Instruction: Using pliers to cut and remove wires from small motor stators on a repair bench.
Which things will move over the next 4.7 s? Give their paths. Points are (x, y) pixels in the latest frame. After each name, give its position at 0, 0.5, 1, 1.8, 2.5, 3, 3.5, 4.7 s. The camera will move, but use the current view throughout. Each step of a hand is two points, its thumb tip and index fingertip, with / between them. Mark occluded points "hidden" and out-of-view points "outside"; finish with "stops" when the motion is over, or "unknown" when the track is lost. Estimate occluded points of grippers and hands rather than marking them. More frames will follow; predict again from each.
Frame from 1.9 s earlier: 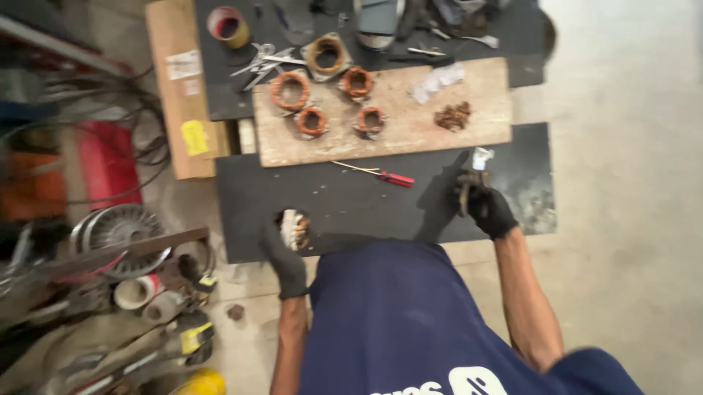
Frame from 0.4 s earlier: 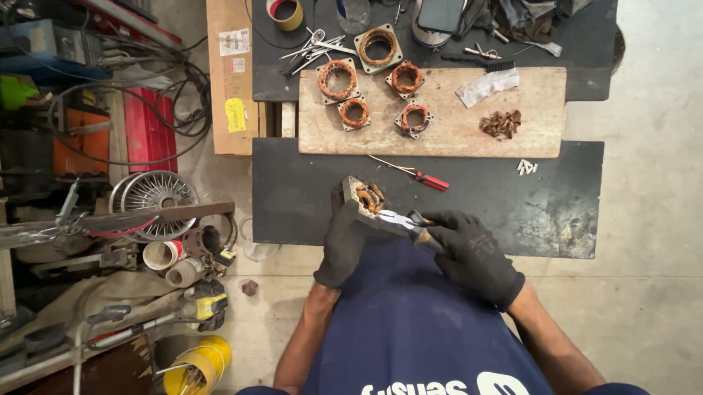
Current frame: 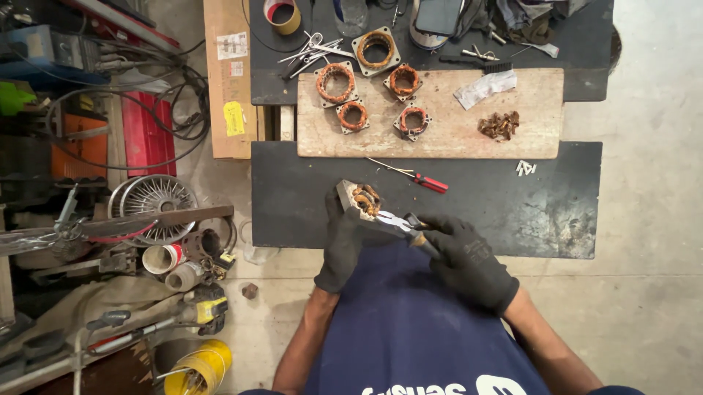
small square motor stator with cut copper windings: (360, 202) (361, 198) (362, 218) (363, 219) (350, 200) (358, 214) (362, 220) (361, 225)
cutting pliers with dark handles: (414, 230) (419, 227) (431, 212) (414, 224) (400, 215) (402, 224) (400, 227) (407, 228)
left hand: (356, 204)/(345, 185) (372, 208)/(343, 182) (347, 202)/(379, 213) (371, 226)/(366, 211) (359, 215)/(342, 186) (373, 227)/(355, 202) (379, 230)/(346, 210) (371, 213)/(341, 208)
right hand: (429, 262)/(409, 235) (430, 252)/(424, 243) (444, 231)/(432, 219) (421, 241)/(415, 226) (404, 223)/(406, 214) (407, 234)/(401, 215) (398, 233)/(398, 217) (414, 236)/(406, 219)

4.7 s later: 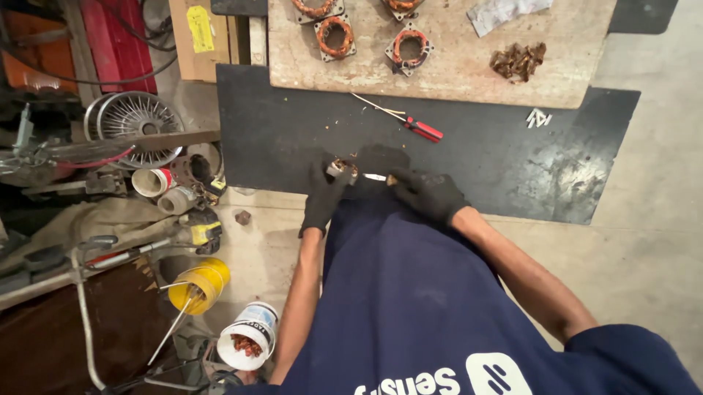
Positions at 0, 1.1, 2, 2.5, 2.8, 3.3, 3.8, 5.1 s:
small square motor stator with cut copper windings: (343, 170) (343, 165) (345, 173) (334, 184) (333, 183) (318, 175) (311, 164) (315, 168)
cutting pliers with dark handles: (390, 180) (389, 176) (385, 181) (384, 180) (383, 173) (385, 166) (383, 160) (349, 174)
left hand: (353, 159)/(322, 149) (343, 167)/(313, 165) (331, 149)/(330, 152) (316, 171)/(310, 170) (353, 193)/(314, 177) (331, 182)/(314, 156) (311, 173)/(305, 152) (323, 180)/(312, 149)
right hand: (396, 190)/(390, 170) (394, 186)/(389, 166) (388, 187)/(379, 169) (386, 187)/(378, 164) (386, 184)/(383, 156) (390, 179)/(391, 151) (383, 179)/(393, 161) (353, 186)/(364, 183)

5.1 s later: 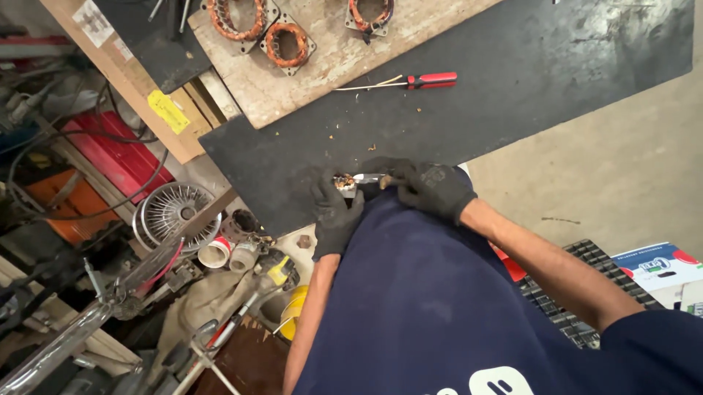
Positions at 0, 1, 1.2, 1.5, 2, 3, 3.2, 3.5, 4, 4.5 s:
right hand: (395, 192)/(403, 179) (389, 186)/(390, 174) (389, 177)/(390, 170) (385, 193)/(392, 174) (381, 194)/(390, 173) (391, 189)/(381, 171) (382, 191)/(377, 174) (371, 192)/(369, 170) (381, 188)/(382, 179) (382, 190)/(382, 177)

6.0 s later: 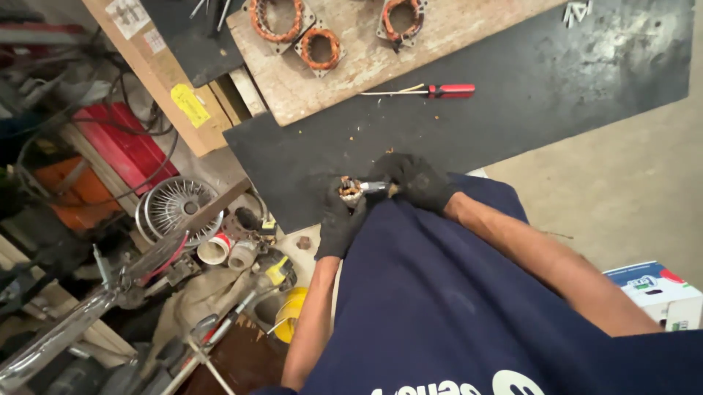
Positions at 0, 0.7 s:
right hand: (380, 199)/(387, 173) (391, 183)/(381, 164)

